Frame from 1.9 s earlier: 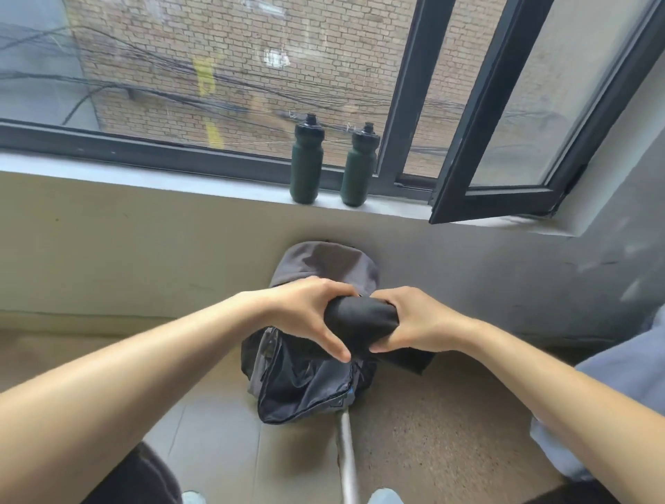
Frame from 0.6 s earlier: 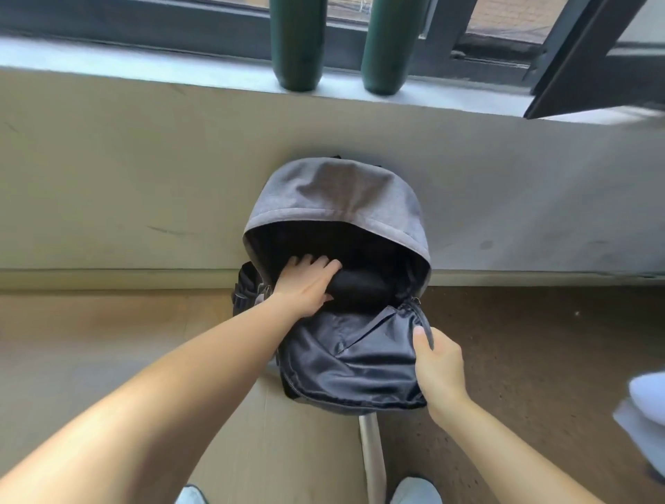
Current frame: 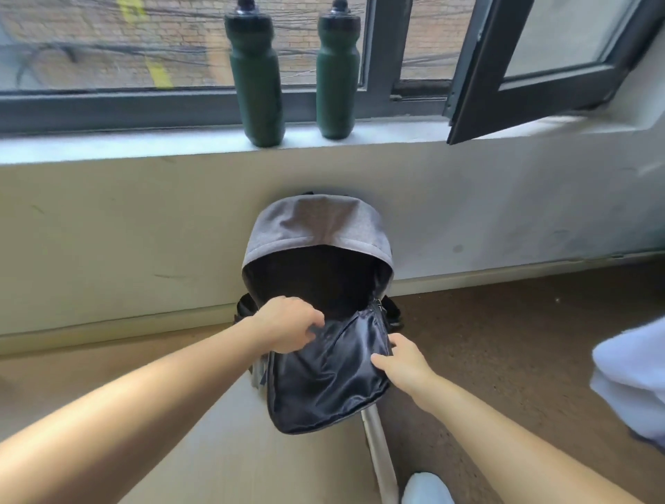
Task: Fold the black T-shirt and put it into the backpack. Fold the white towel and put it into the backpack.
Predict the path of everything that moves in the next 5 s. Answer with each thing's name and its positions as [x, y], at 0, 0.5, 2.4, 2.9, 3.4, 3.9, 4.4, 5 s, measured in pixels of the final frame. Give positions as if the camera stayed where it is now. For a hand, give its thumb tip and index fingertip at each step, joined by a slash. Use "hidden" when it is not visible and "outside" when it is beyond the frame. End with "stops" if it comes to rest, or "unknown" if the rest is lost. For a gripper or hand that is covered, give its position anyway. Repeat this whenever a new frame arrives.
gray and black backpack: [318, 307] [333, 302] stops
white towel: [634, 369] [634, 369] [385, 299] [416, 353] [436, 368] [425, 374] [367, 341] [284, 338]
purple towel: hidden hidden [588, 414] [588, 414] [588, 414] [588, 413] [526, 256] [399, 157]
white towel: hidden [552, 413] [552, 413] [552, 413] [552, 413] [563, 377] [561, 241] [367, 178]
left hand: [312, 330]/[320, 326] [442, 335]/[446, 335] [545, 174]/[544, 166] [578, 292]/[572, 280] [525, 328]/[528, 326] [513, 336]/[502, 332] [459, 289]/[457, 292] [292, 236]/[298, 242]
right hand: [375, 358]/[377, 345] [522, 304]/[512, 301] outside [601, 384]/[593, 345] [550, 443]/[588, 388] [606, 392]/[615, 367] [610, 255]/[638, 230] [416, 171]/[403, 110]

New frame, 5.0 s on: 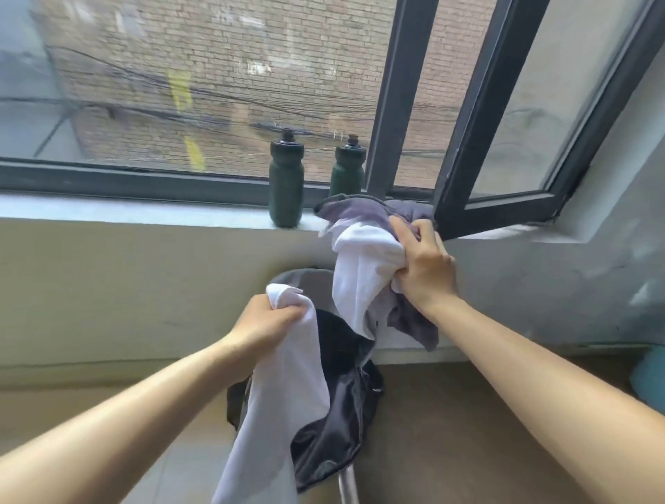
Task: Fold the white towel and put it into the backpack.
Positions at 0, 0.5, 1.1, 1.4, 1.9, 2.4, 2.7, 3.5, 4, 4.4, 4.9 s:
white towel: [275, 395] [258, 383] [277, 363] [274, 366] [275, 379] [266, 402] [293, 399] [277, 388] [266, 393] [296, 380] [303, 387]
purple towel: [390, 244] [344, 226] [343, 234] [375, 218] [391, 229] [393, 232] [391, 234] [360, 242] [364, 255] stops
white towel: [364, 265] [316, 280] [318, 284] [342, 244] [332, 252] [333, 256] [330, 257] [313, 264] [316, 269] stops
left hand: [304, 306]/[308, 311] [287, 310]/[270, 321] [296, 314]/[286, 324] [295, 311]/[295, 320] [299, 309]/[303, 317] [307, 314]/[300, 329] [318, 293]/[311, 317] [306, 295]/[300, 307] [299, 304]/[307, 303] [286, 289]/[304, 288] [299, 289]/[298, 303]
right hand: [401, 264]/[393, 222] [350, 295]/[340, 243] [347, 289]/[345, 247] [379, 247]/[385, 224] [342, 284]/[378, 237] [340, 309]/[363, 246] [342, 299]/[356, 246] [338, 290]/[330, 257] [338, 299]/[338, 277] [316, 335]/[319, 333] [335, 349]/[336, 315]

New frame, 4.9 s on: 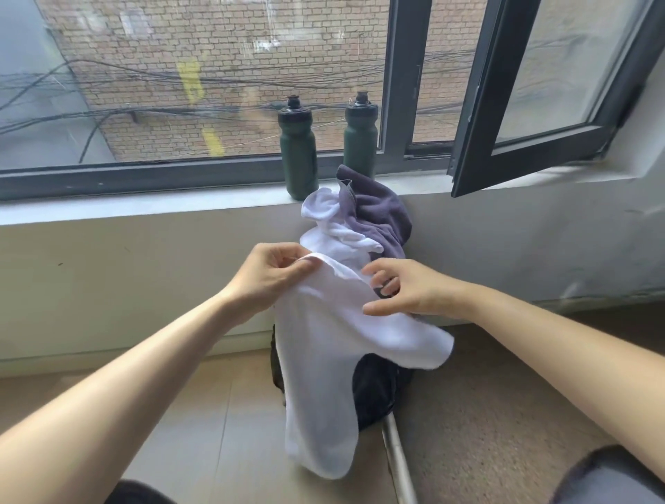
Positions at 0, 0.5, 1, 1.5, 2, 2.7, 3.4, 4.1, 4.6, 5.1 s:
white towel: [332, 348] [358, 337] [412, 348] [378, 372] [391, 318] [359, 363] [367, 353] [378, 358] [393, 350] [413, 326]
left hand: [319, 255]/[320, 269] [360, 310]/[356, 311] [364, 363]/[337, 369] [383, 324]/[389, 319] [339, 315]/[335, 314] [367, 277]/[367, 290] [367, 288]/[369, 294] [375, 291]/[373, 280] [364, 322]/[358, 322] [394, 315]/[388, 321]
right hand: [361, 310]/[359, 279] [385, 214]/[370, 229] [461, 224]/[498, 243] [382, 322]/[412, 323] [423, 259]/[447, 271] [393, 277]/[380, 283] [366, 300]/[377, 300] [373, 298]/[389, 299] [403, 279]/[417, 289] [399, 257]/[417, 268]

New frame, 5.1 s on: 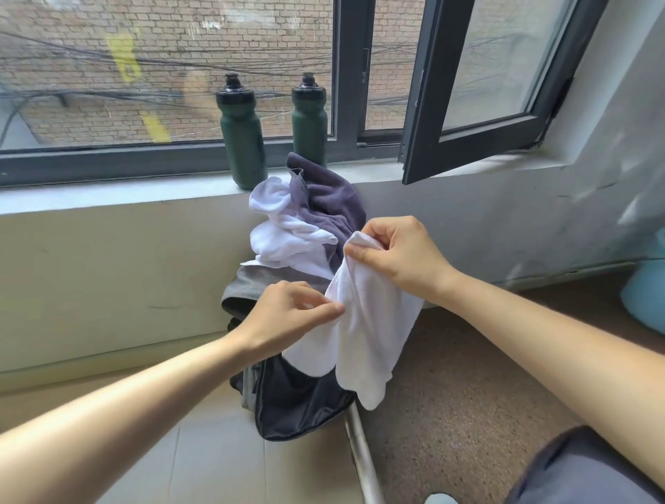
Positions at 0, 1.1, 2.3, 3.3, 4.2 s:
white towel: [364, 317] [347, 313] [317, 310] [346, 318] [296, 313]
left hand: [343, 307]/[339, 314] [309, 324]/[272, 332] [267, 246]/[256, 261] [278, 252]/[276, 226] [290, 231]/[299, 234]
right hand: [347, 247]/[366, 257] [396, 224]/[396, 234] [377, 231]/[385, 242] [343, 248]/[342, 249] [350, 225]/[333, 242]

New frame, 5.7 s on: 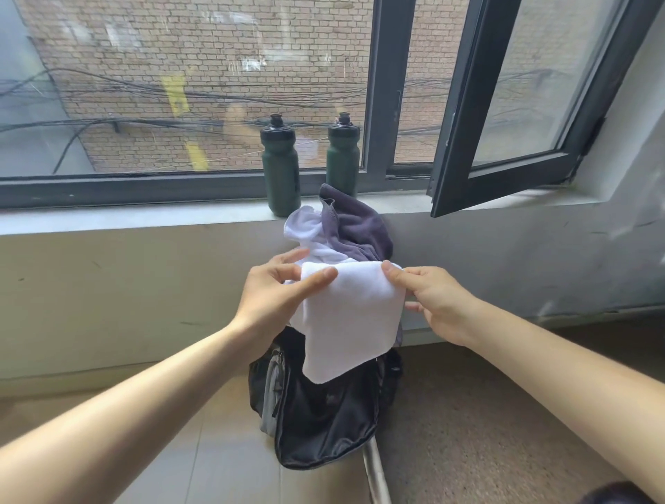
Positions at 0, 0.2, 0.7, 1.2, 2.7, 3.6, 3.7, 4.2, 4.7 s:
gray and black backpack: [324, 385] [324, 385] [324, 385] [324, 385] [324, 385] [318, 357] [321, 348] [326, 346] [327, 356]
white towel: [351, 317] [350, 305] [342, 292] [339, 287] [335, 327] [342, 383] [344, 380] [339, 329] [334, 348]
left hand: [336, 271]/[322, 291] [334, 273]/[333, 264] [334, 293]/[299, 253] [320, 281]/[322, 262] [341, 348]/[324, 332] [318, 390]/[324, 368] [316, 391]/[324, 369] [316, 349]/[322, 327] [326, 378]/[330, 347]
right hand: [382, 261]/[379, 287] [389, 251]/[373, 268] [373, 286]/[376, 264] [368, 290]/[357, 265] [351, 330]/[349, 310] [358, 337]/[360, 336] [353, 313]/[353, 304] [347, 280]/[350, 296] [345, 286]/[343, 287]

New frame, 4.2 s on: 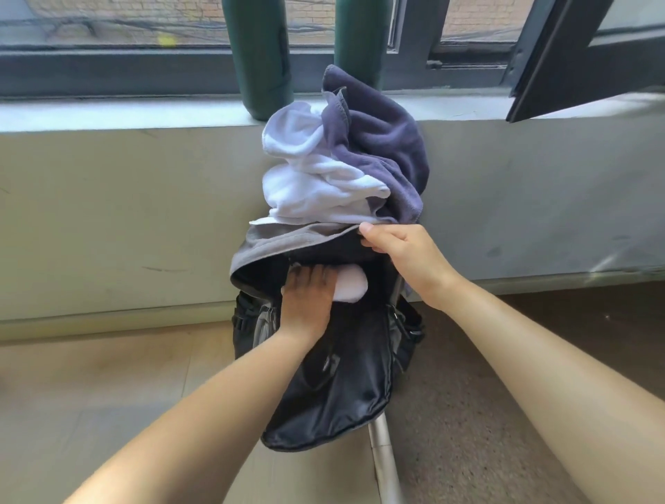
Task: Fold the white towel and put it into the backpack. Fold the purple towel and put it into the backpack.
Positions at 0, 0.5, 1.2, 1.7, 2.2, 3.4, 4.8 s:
white towel: [346, 284] [338, 306] [326, 314] [326, 314] [326, 314] hidden hidden
purple towel: [379, 146] [379, 146] [379, 146] [376, 139] [453, 154] [462, 399] [373, 391]
white towel: [315, 175] [315, 175] [315, 175] [331, 178] [338, 188] [319, 198] [319, 198]
left hand: [315, 308]/[324, 281] [327, 343]/[334, 304] [293, 204]/[294, 184] [335, 190]/[327, 135] [336, 208]/[328, 181] [367, 367]/[338, 382] [200, 330]/[197, 337]
right hand: [361, 223]/[363, 245] [357, 231]/[354, 233] [397, 250]/[409, 264] [368, 189]/[378, 187] [506, 50]/[500, 63] [410, 265]/[416, 260] [489, 287]/[557, 301]

